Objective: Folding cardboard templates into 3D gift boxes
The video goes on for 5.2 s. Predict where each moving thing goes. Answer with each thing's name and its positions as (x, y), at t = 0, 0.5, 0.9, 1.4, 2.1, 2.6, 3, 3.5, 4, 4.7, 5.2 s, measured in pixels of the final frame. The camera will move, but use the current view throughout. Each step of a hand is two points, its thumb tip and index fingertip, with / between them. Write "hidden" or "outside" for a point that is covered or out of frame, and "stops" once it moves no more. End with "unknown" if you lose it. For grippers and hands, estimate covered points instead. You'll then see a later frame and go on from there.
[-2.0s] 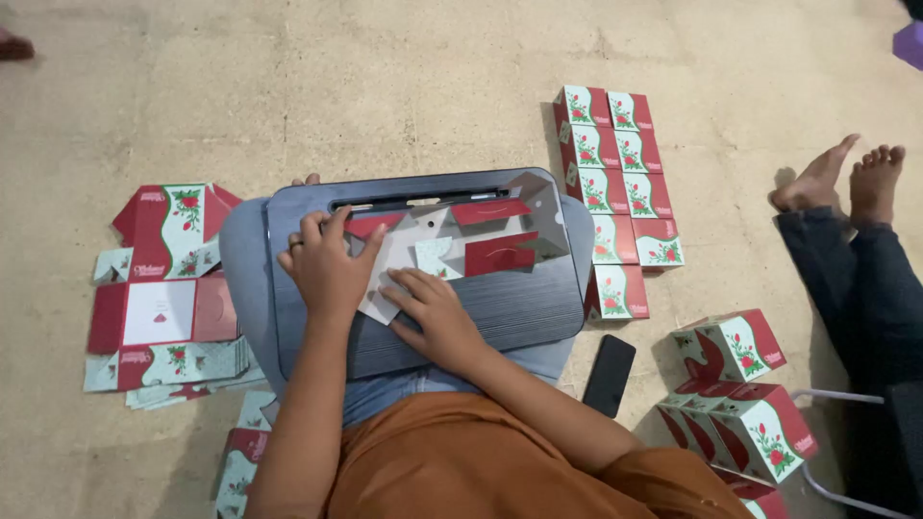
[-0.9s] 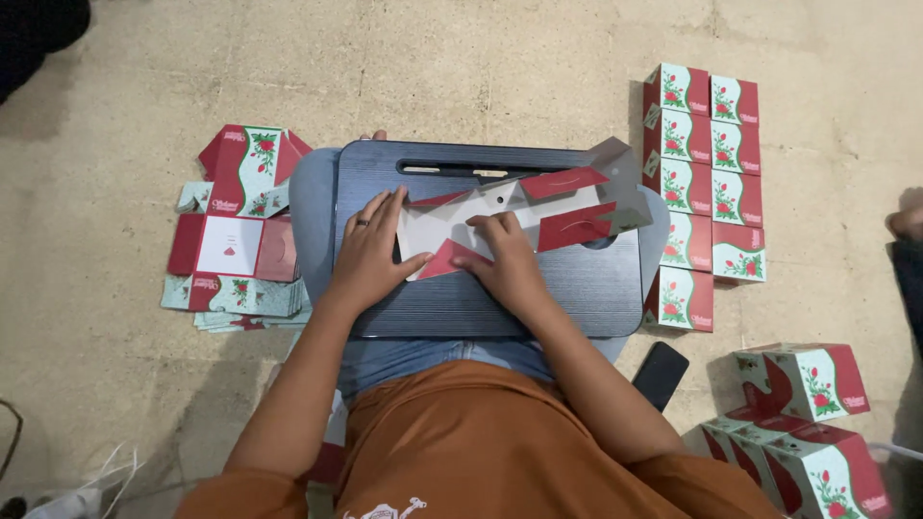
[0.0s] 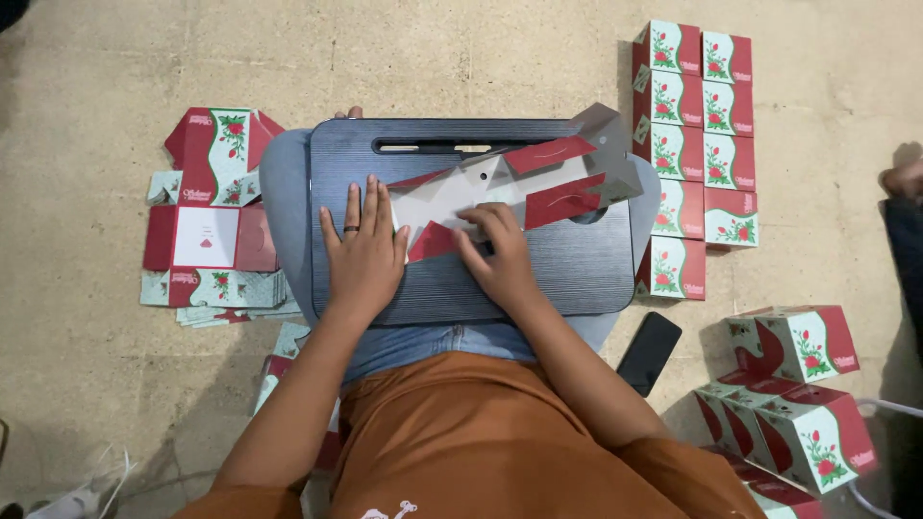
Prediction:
red and mint floral cardboard gift box: (505, 190) (458, 201) (440, 207) (439, 229) (414, 187) (422, 187) (422, 205) (412, 212) (425, 199) (430, 187) (420, 192)
left hand: (406, 228)/(386, 187) (341, 212)/(335, 156) (487, 229)/(483, 190) (495, 240)/(492, 230) (441, 228)/(470, 223) (449, 228)/(485, 217) (469, 240)/(491, 208) (490, 238)/(473, 196) (471, 223)/(460, 185) (484, 208)/(488, 191) (492, 222)/(489, 217)
right hand: (455, 231)/(456, 212) (543, 224)/(565, 198) (534, 216)/(552, 194) (527, 233)/(534, 205) (521, 223)/(522, 215) (540, 221)/(536, 210) (541, 212)/(532, 198) (546, 209)/(543, 208) (546, 213)/(545, 213) (540, 207)/(545, 202) (517, 220)/(512, 215)

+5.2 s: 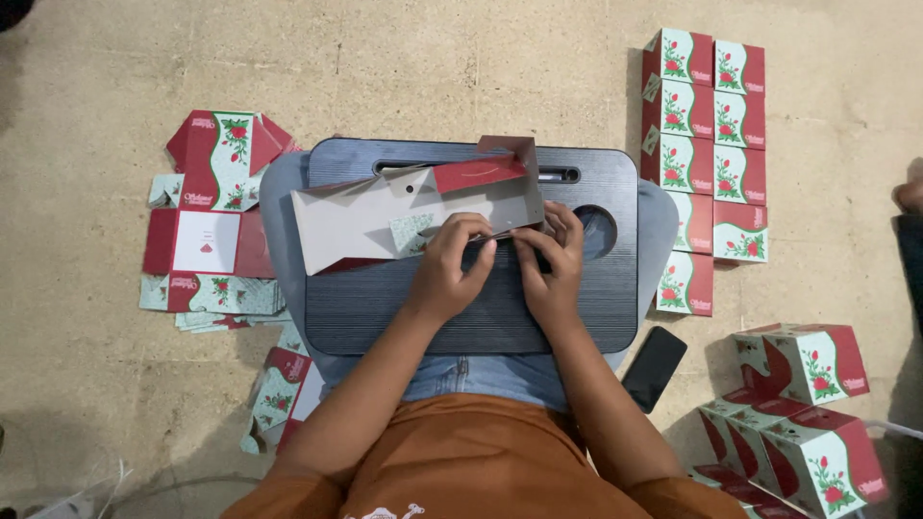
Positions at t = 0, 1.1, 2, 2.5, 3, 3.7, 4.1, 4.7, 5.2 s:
red and mint floral cardboard gift box: (421, 206) (467, 230) (531, 161) (516, 168) (522, 165) (524, 169) (514, 159) (522, 157) (521, 156)
left hand: (494, 239)/(491, 233) (471, 265)/(458, 284) (486, 231)/(475, 217) (448, 214)/(441, 219) (474, 222)/(483, 197) (457, 204)/(456, 208) (447, 200)/(440, 210) (457, 207)/(448, 207) (466, 212)/(462, 211)
right hand: (520, 236)/(515, 230) (507, 227)/(503, 234) (521, 196)/(526, 194) (510, 203)/(508, 206) (503, 210)/(501, 208) (554, 188)/(573, 169) (532, 197)/(533, 189) (521, 200)/(519, 193) (498, 211)/(484, 199)

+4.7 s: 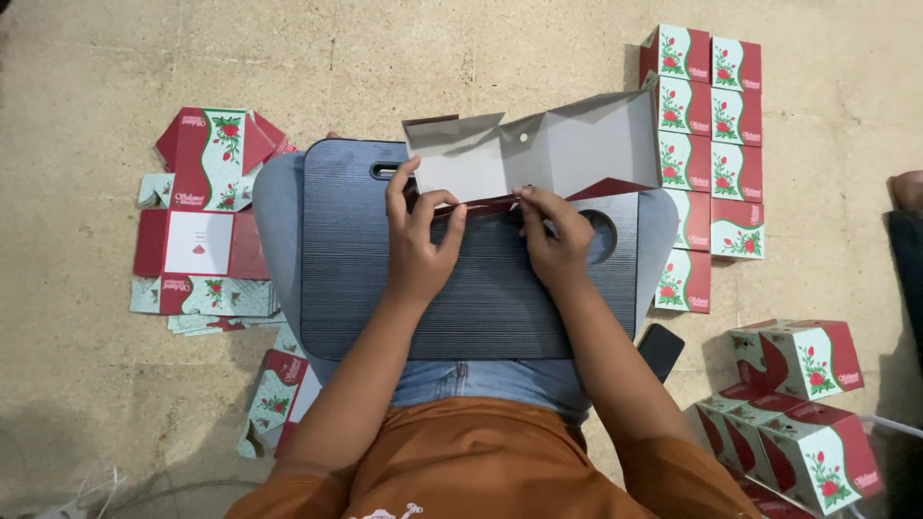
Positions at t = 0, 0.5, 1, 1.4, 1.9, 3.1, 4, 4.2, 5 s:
red and mint floral cardboard gift box: (526, 154) (525, 154) (526, 154) (492, 157) (490, 196) (450, 132) (450, 131) (431, 141) (421, 145)
left hand: (460, 206)/(451, 206) (469, 211)/(465, 211) (472, 210)/(464, 214) (450, 213)/(442, 201) (416, 209)/(404, 172) (425, 157)/(366, 137) (514, 191)/(526, 142) (470, 198)/(474, 180) (409, 200)/(410, 197)
right hand: (525, 198)/(523, 192) (501, 210)/(488, 198) (503, 207)/(492, 200) (484, 219)/(478, 195) (509, 231)/(508, 209) (509, 200)/(517, 197) (501, 208)/(501, 199) stops

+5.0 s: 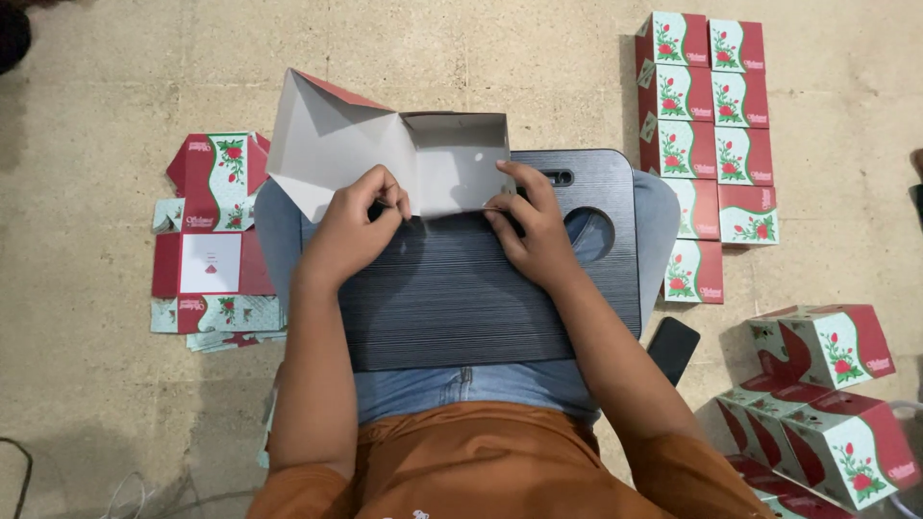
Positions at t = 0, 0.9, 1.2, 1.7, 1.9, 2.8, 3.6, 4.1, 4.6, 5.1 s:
red and mint floral cardboard gift box: (401, 156) (413, 144) (421, 144) (445, 164) (449, 155) (493, 203) (519, 170) (527, 154) (485, 159) (478, 165)
left hand: (393, 210)/(394, 207) (460, 201)/(471, 185) (482, 219)/(491, 188) (497, 240)/(508, 210) (491, 263)/(511, 247) (458, 221)/(439, 239) (468, 239)/(450, 151) (517, 251)/(447, 145) (490, 226)/(414, 138) (484, 222)/(415, 140)
right hand: (488, 208)/(489, 208) (496, 204)/(488, 201) (495, 206)/(487, 201) (495, 210)/(492, 192) (490, 213)/(491, 197) (544, 184)/(560, 136) (572, 170)/(566, 173) (567, 166)/(584, 152) (517, 206)/(541, 158) (520, 199)/(534, 159)

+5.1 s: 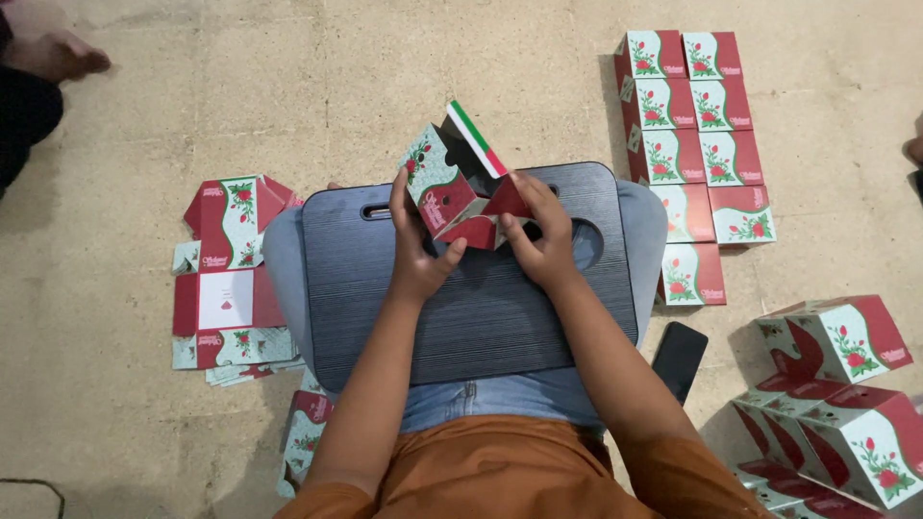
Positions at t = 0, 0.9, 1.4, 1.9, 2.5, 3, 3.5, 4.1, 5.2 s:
red and mint floral cardboard gift box: (461, 187) (476, 197) (458, 186) (459, 209) (448, 195) (469, 201) (463, 199) (472, 206) (417, 199)
left hand: (471, 239)/(402, 169) (487, 249)/(428, 203) (459, 264)/(402, 171) (445, 268)/(381, 178) (473, 249)/(383, 180) (491, 257)/(423, 185) (489, 255)/(414, 179) (497, 257)/(432, 200) (390, 243)/(361, 172)
right hand: (503, 216)/(513, 177) (531, 234)/(510, 184) (512, 233)/(490, 198) (506, 251)/(487, 190) (510, 249)/(496, 184) (506, 214)/(512, 188) (506, 234)/(503, 185) (527, 243)/(520, 178) (468, 261)/(491, 184)

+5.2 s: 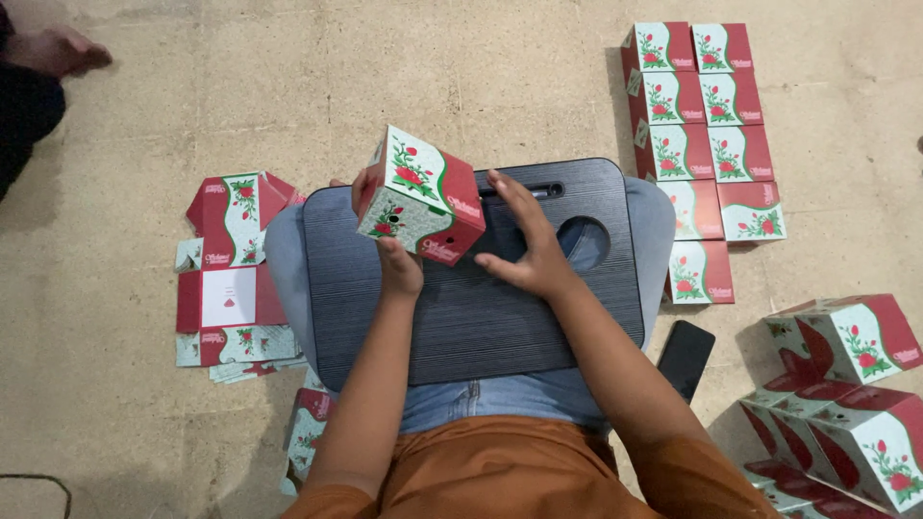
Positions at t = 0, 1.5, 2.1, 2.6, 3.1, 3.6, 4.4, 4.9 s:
red and mint floral cardboard gift box: (421, 198) (467, 181) (806, 218) (782, 271) (764, 268) (756, 260) (752, 235) (752, 235)
left hand: (394, 243)/(364, 170) (454, 227)/(420, 176) (442, 218)/(462, 194) (446, 212)/(461, 195) (452, 210)/(466, 198) stops
right hand: (473, 260)/(496, 183) (503, 228)/(529, 158) (810, 236)/(841, 268) (788, 266)/(828, 302) (772, 273)/(769, 290) (743, 274)/(751, 293) (725, 260)/(732, 259) (719, 247)/(720, 256)

